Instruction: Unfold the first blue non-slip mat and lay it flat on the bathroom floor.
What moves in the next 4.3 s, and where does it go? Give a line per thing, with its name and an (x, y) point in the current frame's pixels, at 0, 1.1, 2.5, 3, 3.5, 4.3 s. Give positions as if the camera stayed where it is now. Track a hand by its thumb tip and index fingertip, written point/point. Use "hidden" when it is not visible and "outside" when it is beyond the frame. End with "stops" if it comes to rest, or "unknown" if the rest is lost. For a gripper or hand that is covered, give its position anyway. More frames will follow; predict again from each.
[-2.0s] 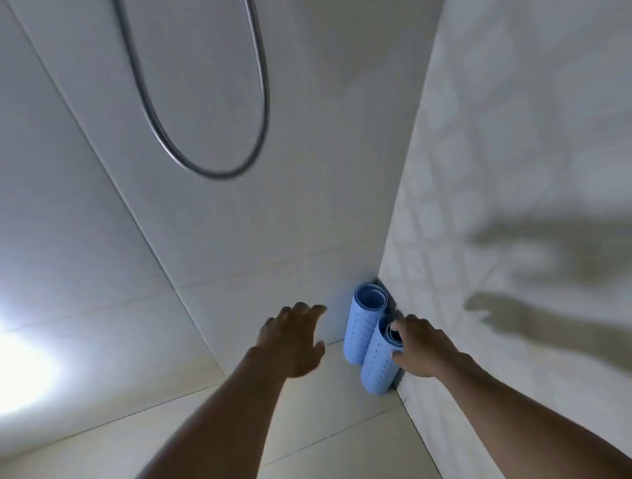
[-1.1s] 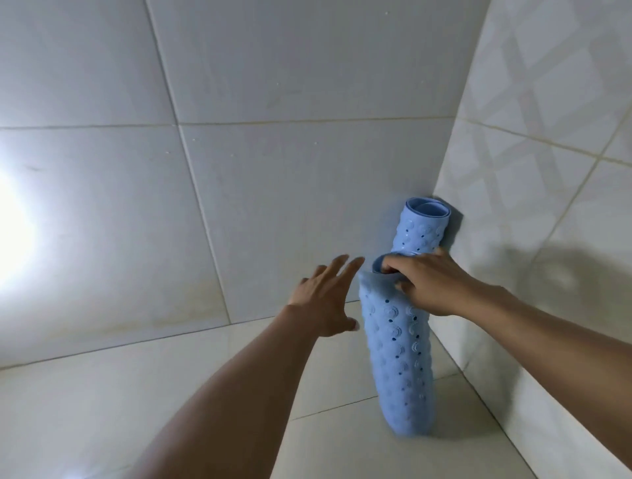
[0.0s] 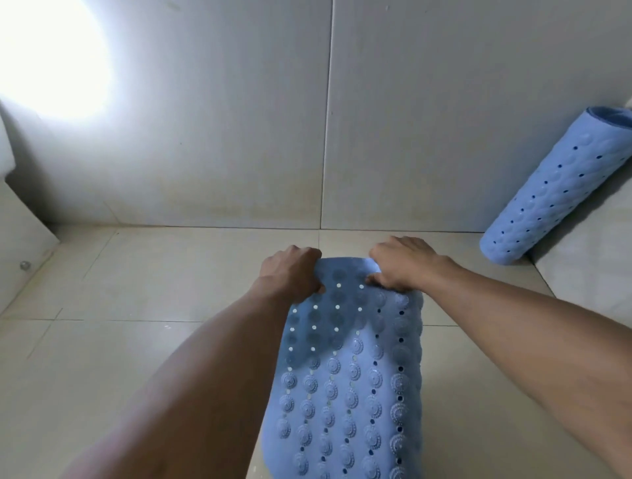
blue non-slip bath mat: (346, 380) (357, 405) (382, 395) (390, 390) (394, 389) (410, 389)
left hand: (321, 284)/(310, 269) (341, 383)/(314, 333) (341, 400)/(322, 342) (331, 399)/(312, 340) (331, 401)/(311, 342) (346, 392)/(311, 341)
right hand: (367, 276)/(383, 266) (367, 334)/(372, 341) (434, 303)/(427, 320) (461, 331)/(465, 329) (477, 323)/(505, 319) (530, 331)/(572, 322)

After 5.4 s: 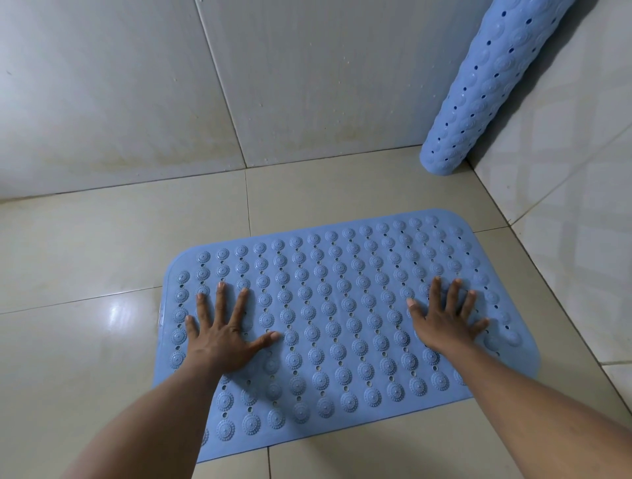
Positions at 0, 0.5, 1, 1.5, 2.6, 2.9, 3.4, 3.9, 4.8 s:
left hand: (277, 332)/(244, 288) (282, 326)/(253, 284) (379, 265)/(357, 234) (379, 275)/(365, 244) (300, 311)/(287, 274) (214, 322)/(200, 290) (218, 323)/(200, 293) (219, 325)/(201, 294) (410, 342)/(400, 304)
right hand: (409, 299)/(436, 279) (411, 293)/(428, 270) (411, 243)/(421, 224) (410, 246)/(420, 223) (350, 270)/(360, 242) (246, 304)/(250, 274) (244, 311)/(246, 279) (245, 311)/(248, 283) (458, 309)/(469, 287)

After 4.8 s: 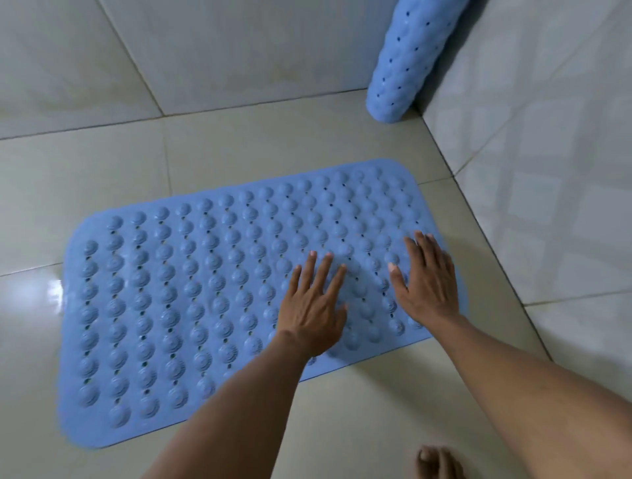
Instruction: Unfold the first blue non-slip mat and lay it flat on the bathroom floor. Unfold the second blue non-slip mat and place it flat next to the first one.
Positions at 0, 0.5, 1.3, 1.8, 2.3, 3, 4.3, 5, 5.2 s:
blue non-slip bath mat: (413, 49) (413, 49) (413, 49) (413, 49) (426, 12) (399, 35) (201, 134) (229, 203) (239, 207)
left hand: (346, 301)/(338, 263) (362, 298)/(346, 267) (361, 300)/(350, 269) (340, 87)/(340, 18) outside outside outside (168, 141)/(160, 68) (165, 174)/(160, 82)
right hand: (395, 264)/(408, 241) (390, 271)/(393, 261) (389, 273)/(395, 261) (413, 39)/(421, 9) outside outside outside (247, 155)/(240, 121) (251, 171)/(232, 118)

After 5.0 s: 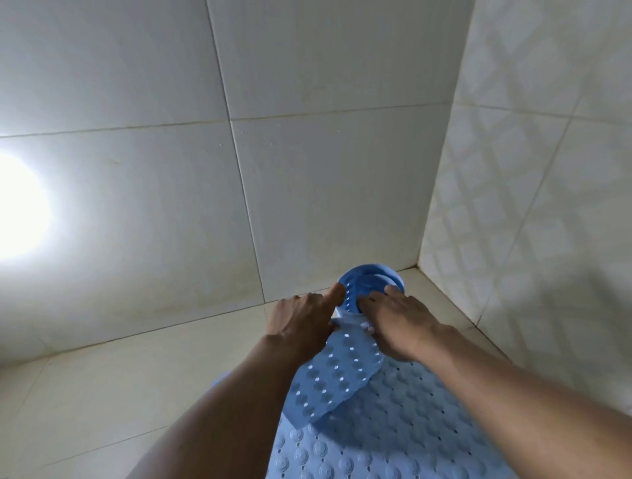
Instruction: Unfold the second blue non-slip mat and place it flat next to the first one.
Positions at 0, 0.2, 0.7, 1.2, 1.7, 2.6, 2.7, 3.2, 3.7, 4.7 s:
blue non-slip bath mat: (341, 351) (345, 350) (361, 374) outside outside outside outside outside outside outside
left hand: (340, 316)/(341, 290) (336, 330)/(341, 295) (368, 386)/(371, 355) outside/(340, 445) outside outside outside outside outside outside
right hand: (370, 319)/(362, 305) (371, 327)/(359, 304) (410, 390)/(399, 380) outside outside outside outside outside outside outside

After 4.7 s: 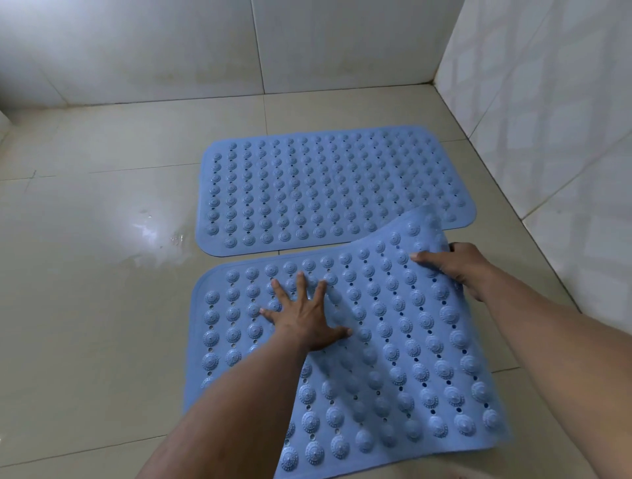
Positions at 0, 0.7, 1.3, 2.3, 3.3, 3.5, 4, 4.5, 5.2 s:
blue non-slip bath mat: (346, 351) (366, 342) (373, 340) (366, 335) (365, 339) (370, 323) stops
left hand: (354, 331)/(324, 279) (361, 342)/(328, 275) (359, 344)/(330, 275) (359, 336)/(328, 270) (347, 327)/(319, 273) (352, 311)/(329, 270) (413, 271)/(397, 239) (404, 273)/(390, 248) (394, 287)/(386, 256)
right hand: (405, 254)/(424, 259) (447, 256)/(473, 265) (464, 261)/(525, 245) (411, 290)/(431, 267) (410, 291)/(431, 269) (418, 286)/(434, 268) (442, 255)/(454, 241) (439, 259)/(449, 244) (435, 260)/(449, 246)

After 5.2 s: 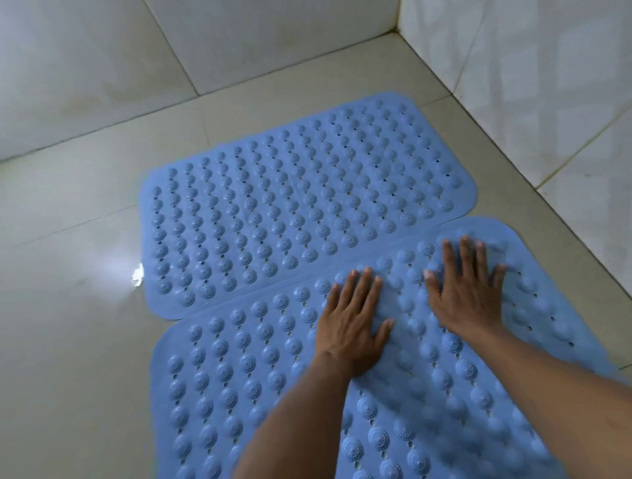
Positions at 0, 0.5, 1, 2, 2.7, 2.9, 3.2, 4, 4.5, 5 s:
left hand: (389, 318)/(374, 276) (214, 369)/(194, 329) (225, 365)/(212, 330) (256, 391)/(230, 353) (465, 404)/(459, 354) (462, 404)/(455, 361) (460, 399)/(455, 364) (294, 466)/(287, 412) outside/(236, 453) outside/(236, 455)
right hand: (434, 270)/(450, 244) (250, 354)/(254, 316) (249, 345)/(246, 312) (301, 383)/(294, 343) (523, 364)/(539, 340) (521, 365)/(539, 341) (526, 363)/(539, 339) (372, 407)/(380, 367) (279, 476)/(267, 437) (279, 470)/(269, 436)

